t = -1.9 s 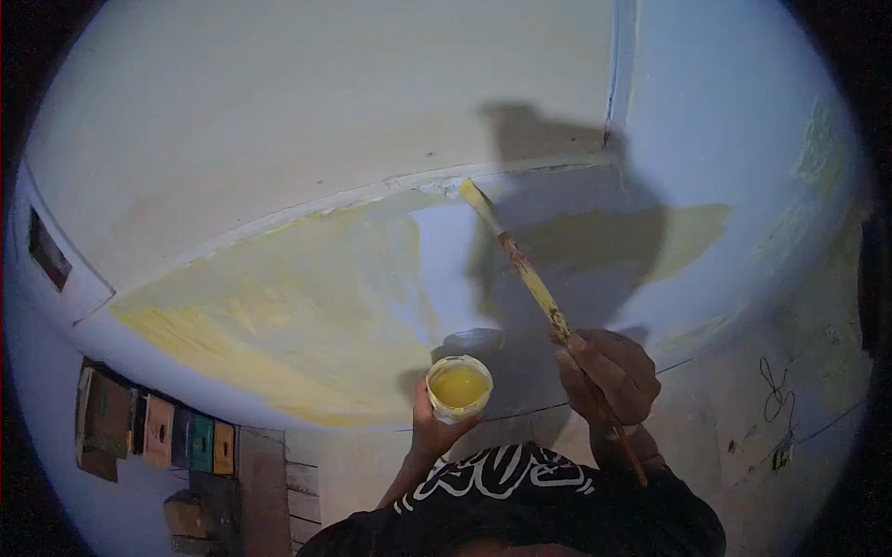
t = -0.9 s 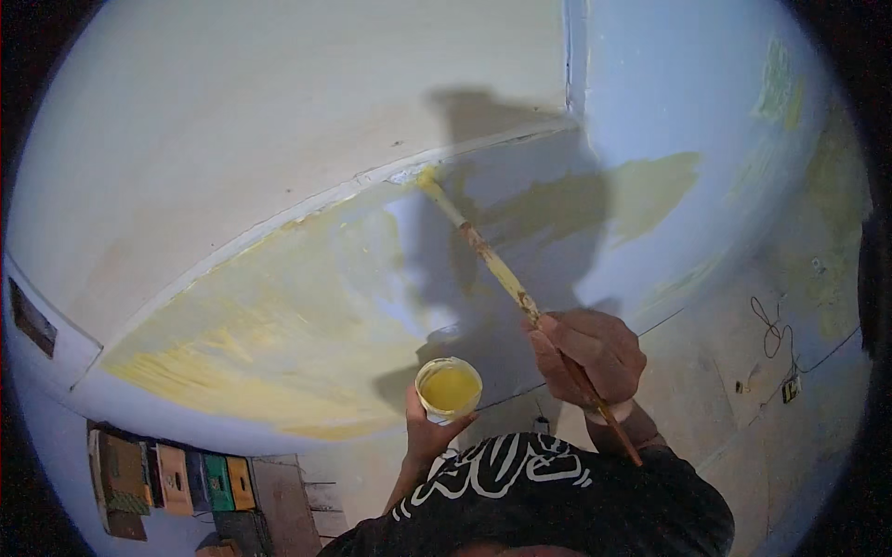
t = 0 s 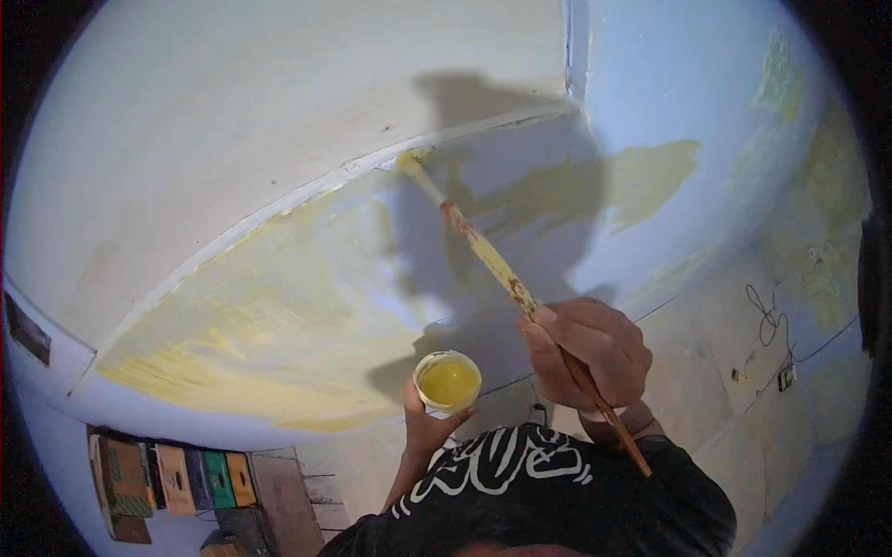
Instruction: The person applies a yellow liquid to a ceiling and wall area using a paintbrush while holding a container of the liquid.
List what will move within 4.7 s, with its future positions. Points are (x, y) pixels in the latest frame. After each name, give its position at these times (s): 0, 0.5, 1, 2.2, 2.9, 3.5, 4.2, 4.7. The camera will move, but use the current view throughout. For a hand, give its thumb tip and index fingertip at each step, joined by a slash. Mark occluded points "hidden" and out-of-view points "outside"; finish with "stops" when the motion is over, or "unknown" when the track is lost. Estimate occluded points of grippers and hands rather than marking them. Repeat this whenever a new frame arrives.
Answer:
long wooden-handled paintbrush: (527, 301) (531, 301) (510, 304) (530, 271) (535, 280) (524, 309) (479, 322) (502, 332)
plastic cup of yellow paint: (447, 382) (447, 382) (448, 382) (475, 371) (475, 378) (456, 395) (433, 410) (410, 419)
left hand: (478, 405)/(433, 366) (474, 405)/(435, 365) (474, 407)/(434, 366) (500, 392)/(455, 354) (502, 400)/(455, 362) (480, 416)/(444, 372) (452, 438)/(412, 387) (428, 447)/(395, 395)
right hand: (513, 337)/(538, 315) (514, 329)/(539, 312) (502, 338)/(526, 320) (542, 301)/(550, 286) (544, 326)/(543, 309) (524, 342)/(522, 333) (474, 344)/(467, 335) (505, 345)/(502, 339)

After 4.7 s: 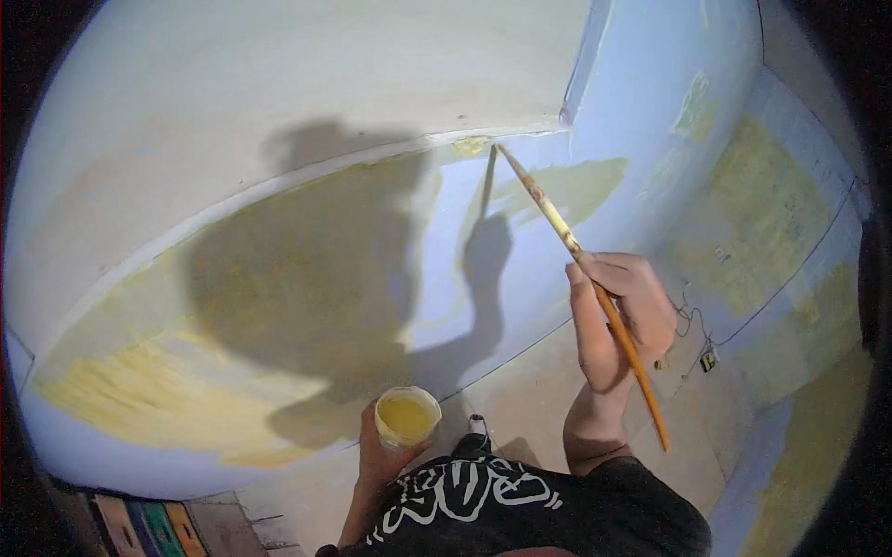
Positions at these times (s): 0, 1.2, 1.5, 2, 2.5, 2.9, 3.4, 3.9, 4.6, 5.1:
long wooden-handled paintbrush: (581, 259) (447, 438) (464, 443) (485, 447) (507, 427) (519, 386) (574, 300) (536, 328) (547, 233) (522, 183)
plastic cup of yellow paint: (407, 418) (373, 428) (369, 424) (375, 431) (391, 424) (397, 401) (433, 396) (444, 389) stops
left hand: (431, 442)/(385, 397) (383, 440)/(342, 406) (381, 438)/(335, 401) (393, 451)/(346, 406) (411, 447)/(363, 401) (424, 428)/(376, 386) (460, 422)/(403, 385) (475, 409)/(417, 376) (480, 406)/(416, 375) (479, 403)/(413, 379)
right hand: (582, 269)/(584, 263) (414, 440)/(417, 435) (436, 442)/(443, 436) (459, 450)/(458, 434) (494, 432)/(500, 425) (514, 387)/(510, 385) (570, 307)/(575, 296) (538, 334)/(531, 330) (552, 263)/(546, 244) (530, 204)/(521, 182)

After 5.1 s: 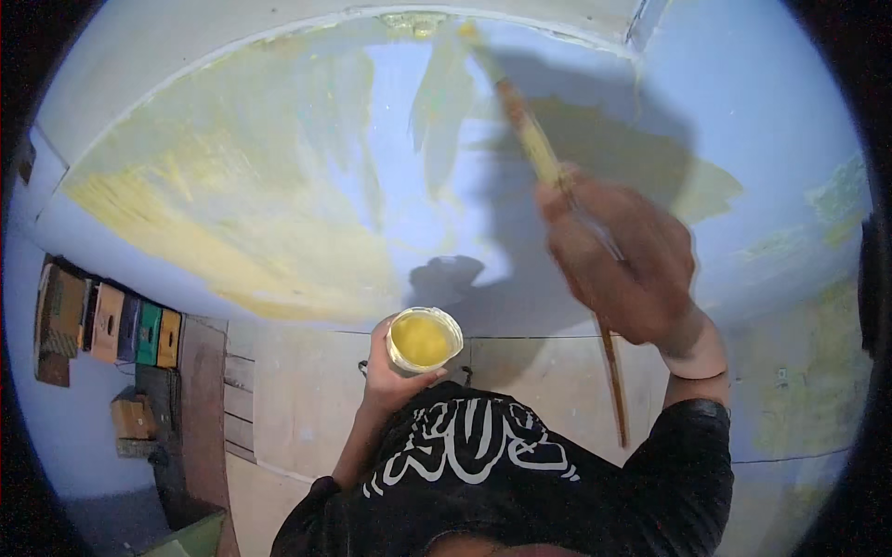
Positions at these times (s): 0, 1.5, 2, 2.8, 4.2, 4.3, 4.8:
long wooden-handled paintbrush: (559, 192) (491, 231) (486, 238) (467, 305) (522, 370) stops
right hand: (562, 222)/(551, 192) (492, 274)/(490, 253) (488, 291)/(473, 261) (474, 327)/(455, 309) (500, 375)/(511, 367) (502, 373)/(512, 365) (507, 376)/(517, 373)

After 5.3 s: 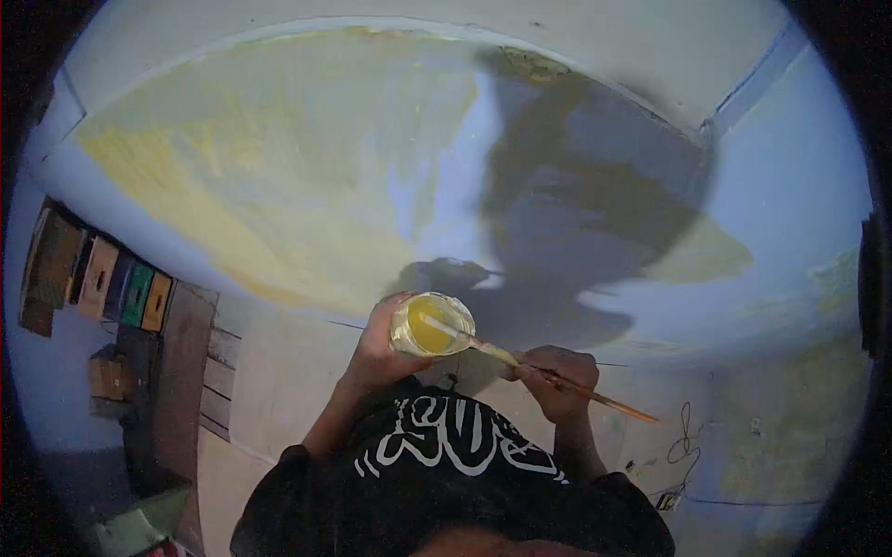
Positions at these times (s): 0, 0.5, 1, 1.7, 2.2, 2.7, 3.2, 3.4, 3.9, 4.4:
long wooden-handled paintbrush: (530, 369) (622, 332) (633, 230) (594, 290) (622, 253) (639, 222) (596, 266) (659, 239) (655, 244) (646, 220)
plastic cup of yellow paint: (432, 324) (432, 328) (430, 320) (433, 324) (437, 326) (436, 323) (428, 328) (422, 334) (419, 342) (448, 326)
left hand: (437, 358)/(415, 301) (444, 369)/(421, 299) (443, 360)/(409, 285) (444, 361)/(419, 291) (447, 364)/(425, 294) (446, 364)/(422, 287) (436, 365)/(415, 295) (428, 370)/(409, 300) (426, 378)/(410, 308) (450, 365)/(430, 293)
right hand: (515, 364)/(520, 360) (591, 315)/(613, 305) (614, 228)/(621, 201) (568, 265)/(572, 256) (606, 248)/(609, 234) (608, 232)/(616, 212) (594, 240)/(601, 233) (629, 217)/(644, 214) (622, 219)/(633, 206) (622, 207)/(628, 198)

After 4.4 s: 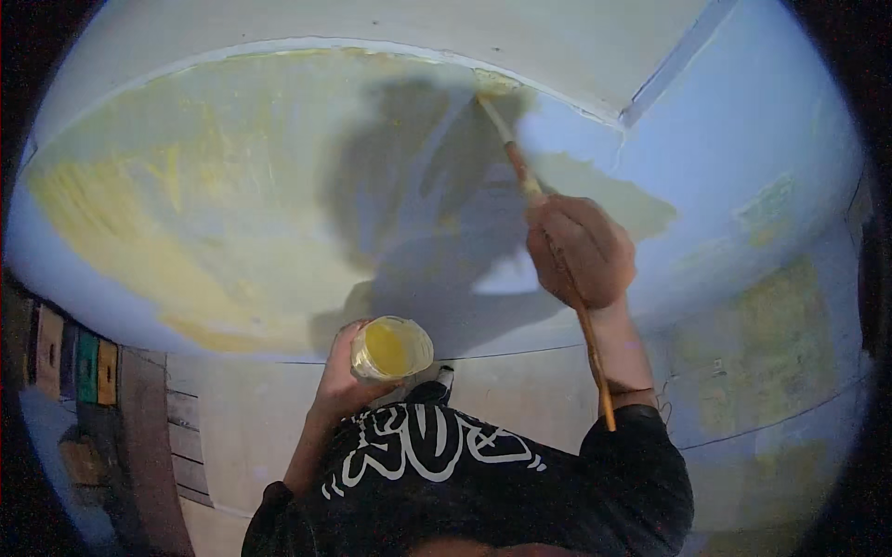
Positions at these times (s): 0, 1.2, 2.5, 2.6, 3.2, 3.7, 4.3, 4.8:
long wooden-handled paintbrush: (551, 231) (489, 414) (591, 408) (645, 415) (731, 420) (702, 413) (665, 411) (617, 381)
plastic cup of yellow paint: (390, 350) (407, 386) (393, 381) (396, 393) (411, 422) (396, 421) (393, 421) (377, 417)
left hand: (400, 384)/(368, 322) (399, 396)/(378, 354) (397, 426)/(370, 344) (400, 440)/(380, 353) (388, 460)/(410, 382) (375, 456)/(402, 385) (370, 454)/(396, 381) (354, 448)/(385, 379)
right hand: (529, 223)/(532, 216) (446, 411)/(446, 399) (587, 423)/(593, 398) (652, 447)/(659, 416) (720, 456)/(746, 438) (704, 454)/(715, 437) (638, 474)/(678, 454) (609, 420)/(638, 424)

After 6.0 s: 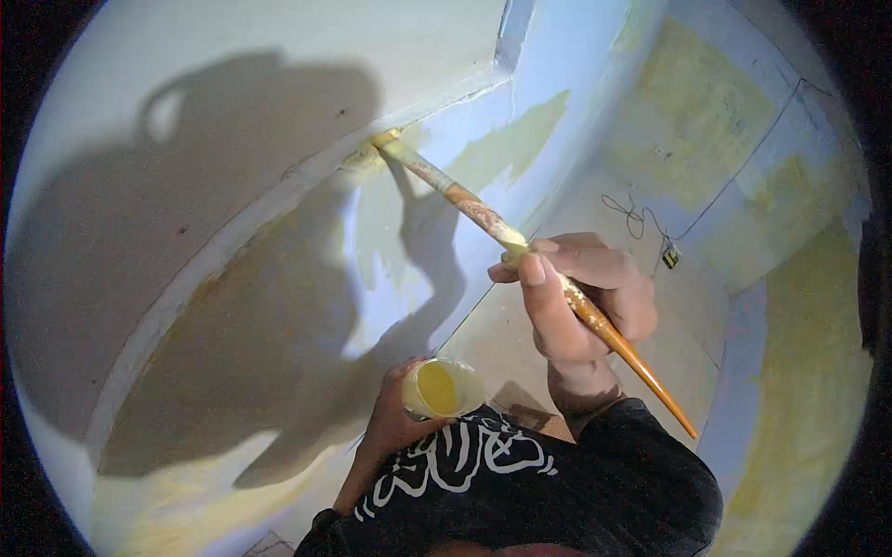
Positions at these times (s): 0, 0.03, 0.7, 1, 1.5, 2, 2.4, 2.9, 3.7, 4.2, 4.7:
long wooden-handled paintbrush: (531, 259) (533, 260) (586, 371) (569, 405) (547, 316) (524, 343) (523, 314) (539, 303) (526, 319) (523, 369) (540, 472)
plastic cup of yellow paint: (442, 389) (441, 389) (463, 406) (459, 412) (427, 402) (432, 399) (451, 384) (472, 385) (453, 428) (438, 485) (430, 490)
left hand: (451, 422)/(421, 363) (451, 422)/(423, 364) (472, 438)/(439, 381) (478, 443)/(431, 393) (459, 420)/(401, 389) (468, 413)/(402, 387) (486, 392)/(425, 370) (509, 388)/(438, 384) (489, 434)/(418, 434) (473, 481)/(404, 482) (442, 496)/(386, 494)
right hand: (522, 267)/(541, 257) (524, 266)/(542, 255) (580, 391)/(616, 363) (544, 404)/(589, 402) (518, 335)/(549, 307) (494, 366)/(519, 344) (501, 330)/(529, 315) (503, 304)/(527, 296) (465, 334)/(489, 327) (478, 368)/(488, 365) (501, 490)/(506, 482)

